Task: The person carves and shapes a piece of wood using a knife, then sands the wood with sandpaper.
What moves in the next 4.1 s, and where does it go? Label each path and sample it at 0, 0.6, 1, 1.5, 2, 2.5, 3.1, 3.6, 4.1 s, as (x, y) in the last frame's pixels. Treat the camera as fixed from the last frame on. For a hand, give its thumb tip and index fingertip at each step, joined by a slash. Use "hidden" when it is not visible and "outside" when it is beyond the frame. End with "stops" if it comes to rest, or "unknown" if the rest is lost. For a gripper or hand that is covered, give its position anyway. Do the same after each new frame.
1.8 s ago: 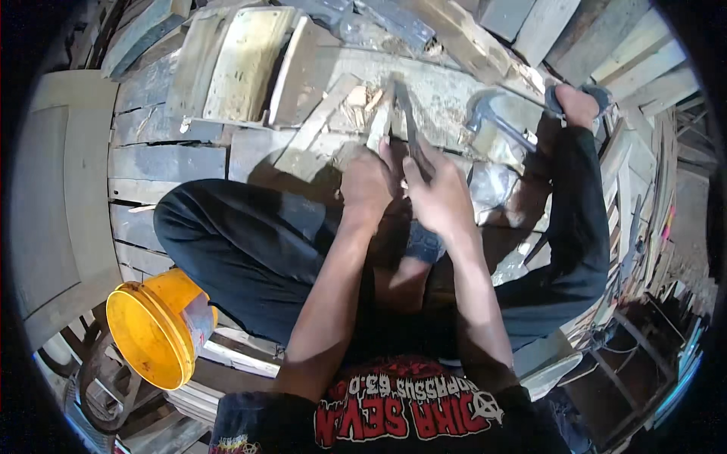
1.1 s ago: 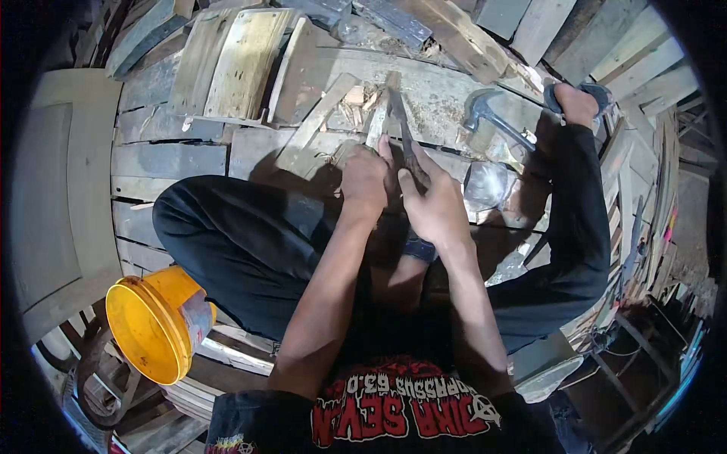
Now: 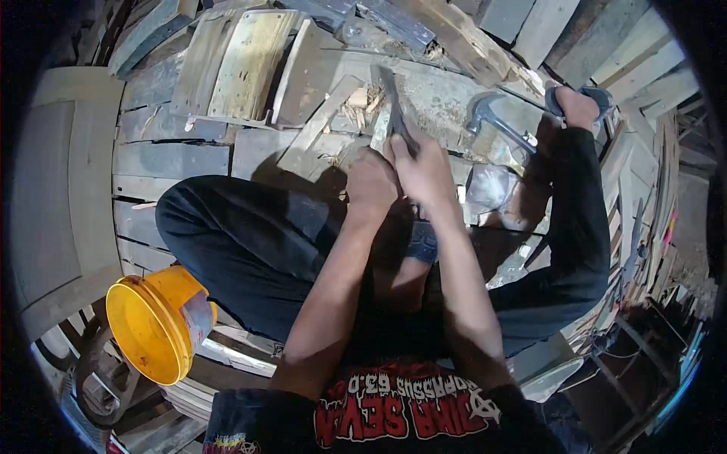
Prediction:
metal chisel with wooden handle: (396, 113) (419, 148) (415, 135) (408, 145) (402, 159) (458, 149) (415, 168) (398, 170) (380, 169)
pale tapered wooden stick: (379, 129) (388, 130) (388, 130) (385, 127) (387, 140) (388, 130) (376, 119) (373, 117) (355, 112)
left hand: (391, 153)/(373, 162) (396, 145)/(377, 160) (395, 146)/(373, 163) (390, 145)/(370, 161) (392, 149)/(377, 162) (401, 145)/(368, 143) (374, 128)/(371, 141) (368, 133)/(368, 147) (350, 131)/(352, 142)
right hand: (400, 138)/(407, 123) (423, 189)/(426, 171) (416, 172)/(421, 153) (413, 179)/(415, 158) (418, 190)/(421, 174) (451, 208)/(470, 161) (425, 216)/(431, 185) (404, 216)/(414, 186) (380, 217)/(390, 190)

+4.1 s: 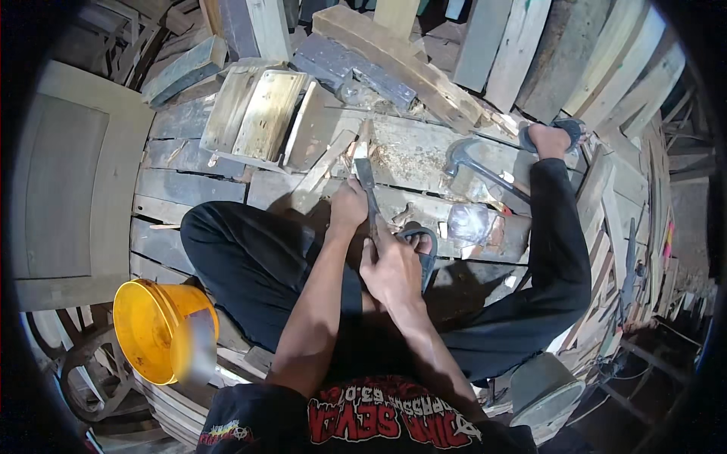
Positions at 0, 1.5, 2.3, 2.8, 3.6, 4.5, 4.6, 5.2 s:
metal chisel with wooden handle: (373, 204) (383, 177) (398, 209) (394, 200) (392, 205) (384, 201) (375, 200) (375, 199)
pale tapered wooden stick: (357, 161) (368, 169) (374, 166) (373, 167) (368, 173) (365, 171) stops
left hand: (352, 177)/(354, 188) (364, 179)/(368, 194) (367, 180)/(365, 196) (365, 179)/(363, 199) (361, 184)/(357, 205) (370, 178)/(368, 198) (351, 185)/(349, 203) (361, 196)/(352, 201)
right hand: (371, 244)/(381, 223) (382, 204)/(392, 185) (408, 244)/(411, 220) (400, 238)/(407, 217) (395, 239)/(407, 216) (392, 237)/(404, 214) (379, 243)/(389, 219) (375, 243)/(389, 217)

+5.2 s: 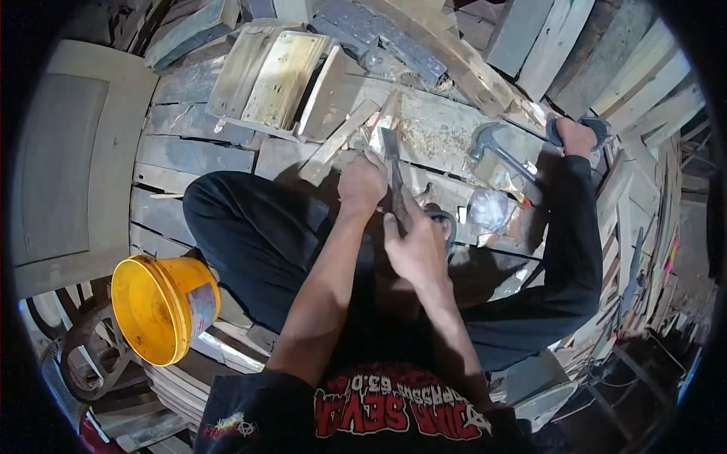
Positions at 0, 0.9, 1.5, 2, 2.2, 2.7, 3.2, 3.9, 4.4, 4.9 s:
metal chisel with wooden handle: (395, 176) (397, 167) (400, 185) (405, 180) (414, 182) (446, 182) (429, 196) (431, 191) (429, 196) (438, 186)
pale tapered wooden stick: (377, 140) (380, 137) (378, 134) (384, 134) (392, 133) (409, 147) (402, 155) (403, 161) (407, 159) (418, 160)
left hand: (377, 169)/(366, 173) (375, 146)/(372, 165) (365, 152)/(364, 162) (376, 156)/(370, 158) (385, 149)/(377, 156) (424, 164)/(379, 147) (407, 190)/(383, 172) (409, 189)/(387, 180) (402, 188)/(388, 177) (418, 180)/(405, 173)
right hand: (393, 224)/(409, 197) (395, 202)/(413, 177) (399, 226)/(414, 196) (402, 225)/(417, 194) (402, 226)/(420, 197) (438, 231)/(453, 201) (429, 242)/(441, 212) (430, 235)/(443, 210) (419, 244)/(439, 210) (422, 227)/(446, 199)

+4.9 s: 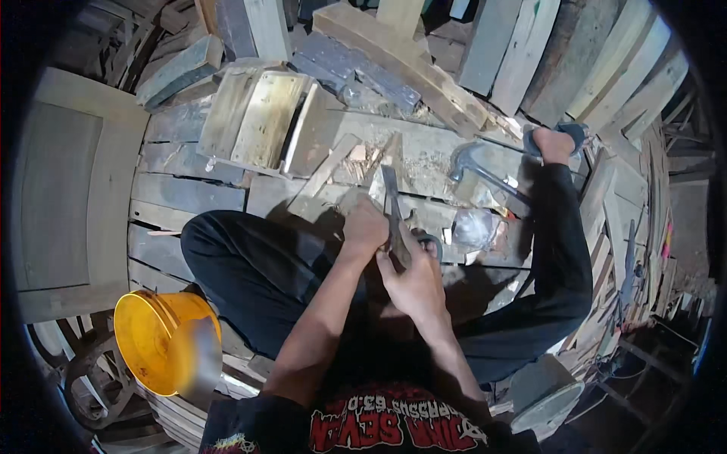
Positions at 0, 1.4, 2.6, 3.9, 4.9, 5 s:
metal chisel with wooden handle: (395, 212) (380, 220) (386, 222) (384, 208) (380, 204) (385, 196)
pale tapered wooden stick: (377, 187) (360, 187) (365, 185) (360, 185) (360, 187) (362, 181)
left hand: (380, 207)/(367, 203) (356, 206)/(349, 211) (362, 215)/(349, 208) (360, 216)/(346, 208) (373, 215)/(347, 212) (377, 218)/(351, 211)
right hand: (387, 254)/(406, 222) (392, 260)/(398, 233) (388, 259)/(398, 226) (386, 245)/(398, 219) (379, 241)/(389, 216) (386, 231)/(396, 207)

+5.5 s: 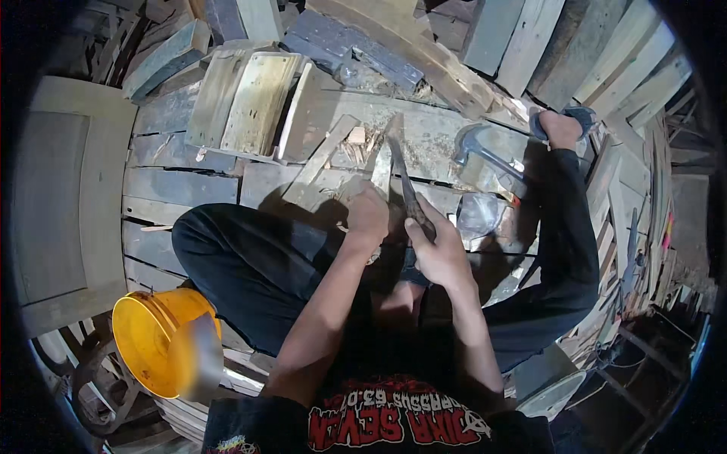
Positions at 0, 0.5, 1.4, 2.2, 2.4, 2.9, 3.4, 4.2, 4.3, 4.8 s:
metal chisel with wooden handle: (406, 184) (421, 187) (400, 191) (415, 186) (413, 190) (409, 163) (448, 159) (439, 169) (438, 174) (436, 176)
pale tapered wooden stick: (382, 170) (384, 172) (378, 168) (381, 170) (380, 172) (383, 169) (381, 168) (354, 171) (351, 166) (368, 132)
left hand: (382, 209)/(366, 191) (378, 201)/(369, 197) (373, 191)/(363, 191) (388, 199)/(370, 190) (388, 205)/(371, 199) (395, 204)/(381, 199) (384, 194)/(382, 197) (348, 160)/(372, 160) (351, 159)/(367, 162) (361, 158)/(353, 133)
right hand: (411, 223)/(418, 198) (428, 227)/(435, 198) (401, 225)/(408, 202) (416, 223)/(421, 197) (415, 228)/(420, 205) (407, 195)/(417, 179) (444, 189)/(452, 168) (429, 188)/(439, 172) (429, 190)/(426, 180) (422, 192)/(432, 174)

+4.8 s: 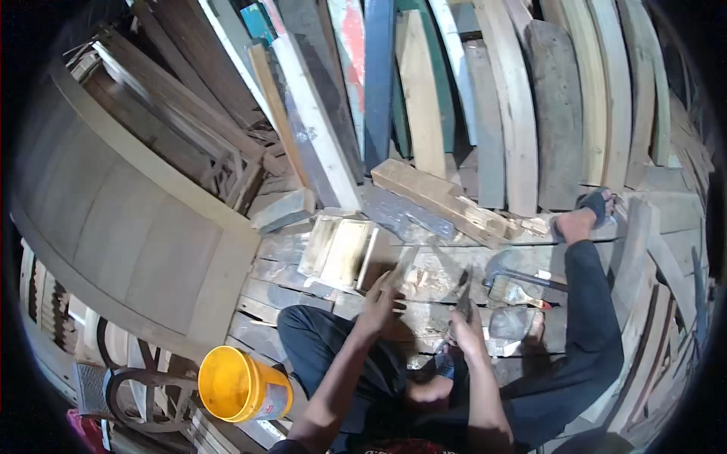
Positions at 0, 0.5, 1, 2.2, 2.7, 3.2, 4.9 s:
metal chisel with wooden handle: (465, 297) (461, 294) (462, 293) (439, 317) (432, 316) (429, 317) (432, 287)
pale tapered wooden stick: (400, 270) (417, 284) (417, 284) (434, 292) (432, 300) (426, 298) (432, 296)
left hand: (393, 286)/(393, 272) (424, 290)/(417, 300) (425, 294)/(415, 298) (431, 301)/(438, 318) (427, 304)/(445, 322) (419, 302)/(437, 316) (426, 306)/(447, 321)
right hand: (452, 310)/(463, 297) (449, 309)/(458, 299) (451, 307)/(462, 300) (445, 336)/(449, 320) (437, 334)/(440, 323) (431, 334)/(436, 321) (436, 307)/(440, 299)

